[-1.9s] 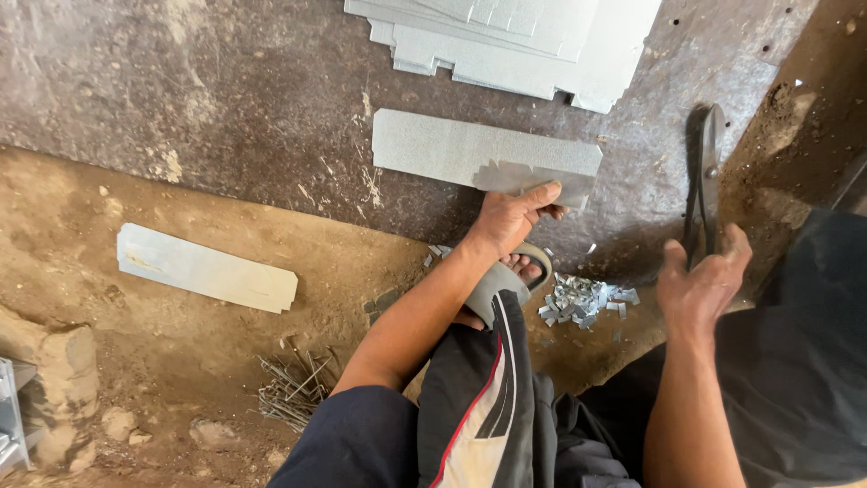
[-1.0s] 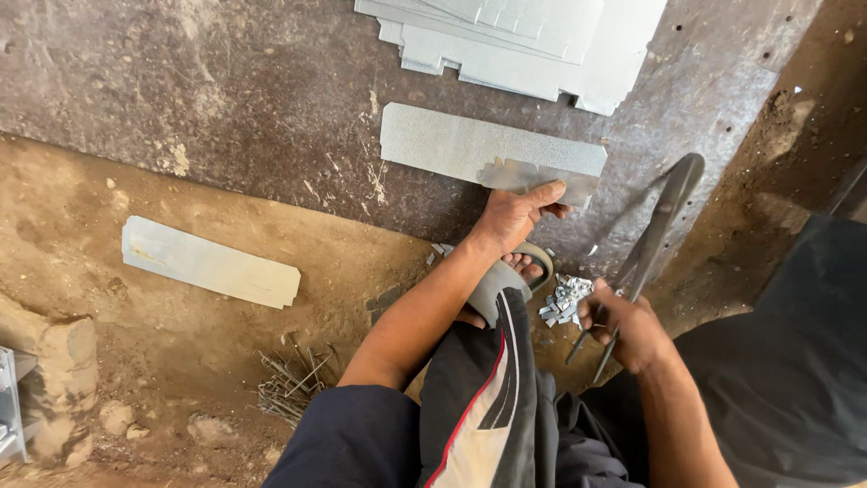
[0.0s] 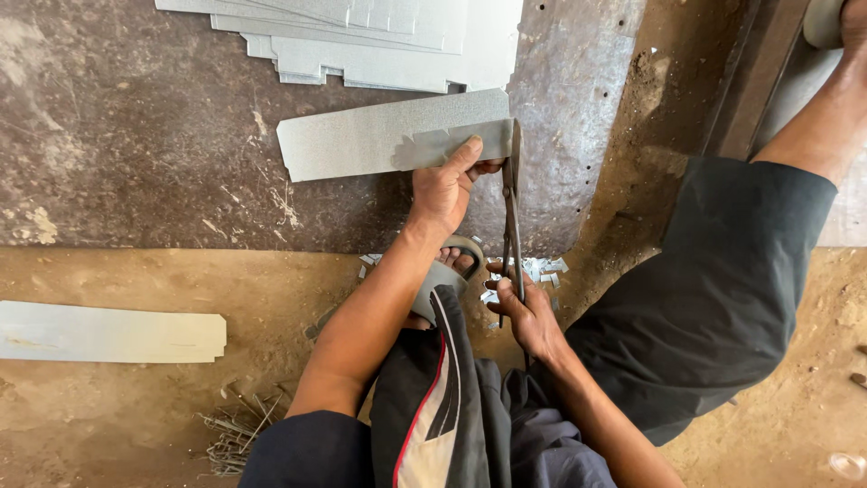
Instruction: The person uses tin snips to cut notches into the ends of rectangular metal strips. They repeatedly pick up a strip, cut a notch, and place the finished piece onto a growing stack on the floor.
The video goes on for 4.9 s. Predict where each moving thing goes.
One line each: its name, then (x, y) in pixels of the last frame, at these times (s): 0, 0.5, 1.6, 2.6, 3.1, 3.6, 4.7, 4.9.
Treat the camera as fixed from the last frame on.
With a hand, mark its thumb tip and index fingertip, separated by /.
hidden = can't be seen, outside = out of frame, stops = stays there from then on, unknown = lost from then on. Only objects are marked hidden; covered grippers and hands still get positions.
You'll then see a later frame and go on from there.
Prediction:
long dark tin snips: (512, 230) (511, 234) (506, 243) (541, 240) (501, 244) (499, 249) (536, 229) (570, 189)
long notched silver metal strip: (396, 136) (395, 138) (363, 132) (306, 145) (336, 147) (344, 148) (282, 129) (279, 148)
small gray metal template: (454, 145) (454, 148) (406, 141) (349, 183) (373, 189) (377, 189) (337, 159) (333, 170)
left hand: (476, 140)/(478, 125) (479, 148)/(480, 138) (426, 128)/(438, 123) (370, 177)/(370, 157) (391, 193)/(395, 176) (393, 198)/(397, 184) (360, 157)/(366, 142) (358, 163)/(372, 151)
right hand: (503, 280)/(492, 268) (498, 281)/(490, 265) (512, 295)/(500, 287) (563, 275)/(560, 255) (542, 263)/(538, 245) (543, 266)/(537, 252) (562, 265)/(545, 253) (560, 235)/(550, 241)

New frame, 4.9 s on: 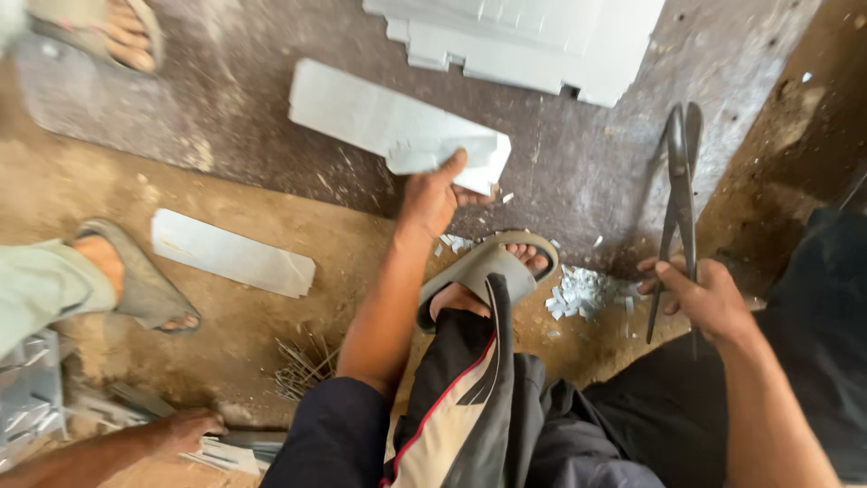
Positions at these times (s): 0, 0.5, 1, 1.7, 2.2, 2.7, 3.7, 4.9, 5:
long dark tin snips: (680, 217) (701, 190) stops
long notched silver metal strip: (398, 125) (397, 139) (361, 196) (438, 164) (472, 171) (541, 221) (606, 148) outside outside
small gray metal template: (440, 153) (448, 124) (415, 129) (467, 124) (483, 142) (503, 193) (459, 147) (450, 187) (450, 187)
left hand: (466, 150)/(480, 142) (474, 136)/(474, 117) (439, 146)/(475, 117) (518, 160)/(515, 126) (542, 192)/(538, 160) (554, 263)/(561, 268) (469, 231)/(475, 201) outside outside
right hand: (657, 264)/(643, 268) (658, 164)/(698, 132) (588, 299)/(591, 276) (540, 193)/(533, 189) (608, 241)/(595, 233) (606, 233)/(588, 224) (669, 193)/(652, 184) (643, 253)/(632, 247) (642, 256)/(630, 248)

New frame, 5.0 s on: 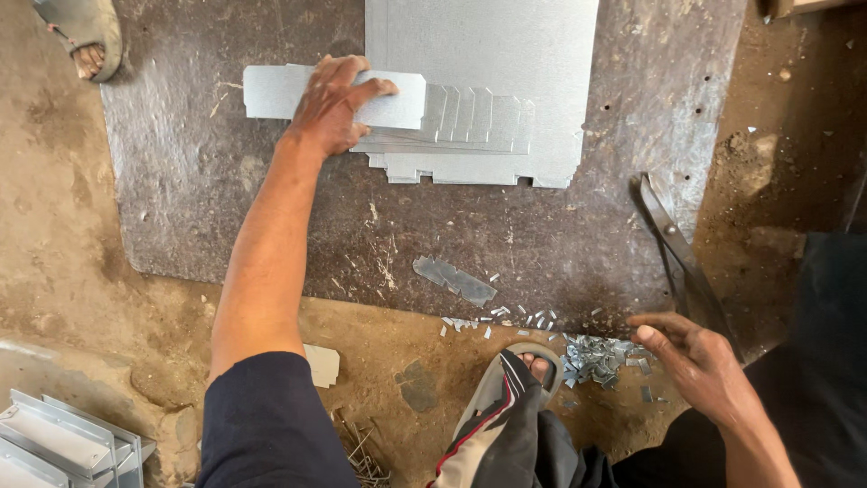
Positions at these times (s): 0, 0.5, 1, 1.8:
long dark tin snips: (683, 258) (683, 258) (692, 269) (736, 329)
long notched silver metal strip: (335, 96) (348, 104) (358, 115) (358, 115)
left hand: (373, 124)/(407, 81) (379, 134)/(423, 94) (472, 260)/(480, 222) (532, 334)/(536, 310)
right hand: (642, 332)/(635, 322) (637, 332)/(635, 325) (669, 293)/(700, 296) (704, 317)/(693, 323)

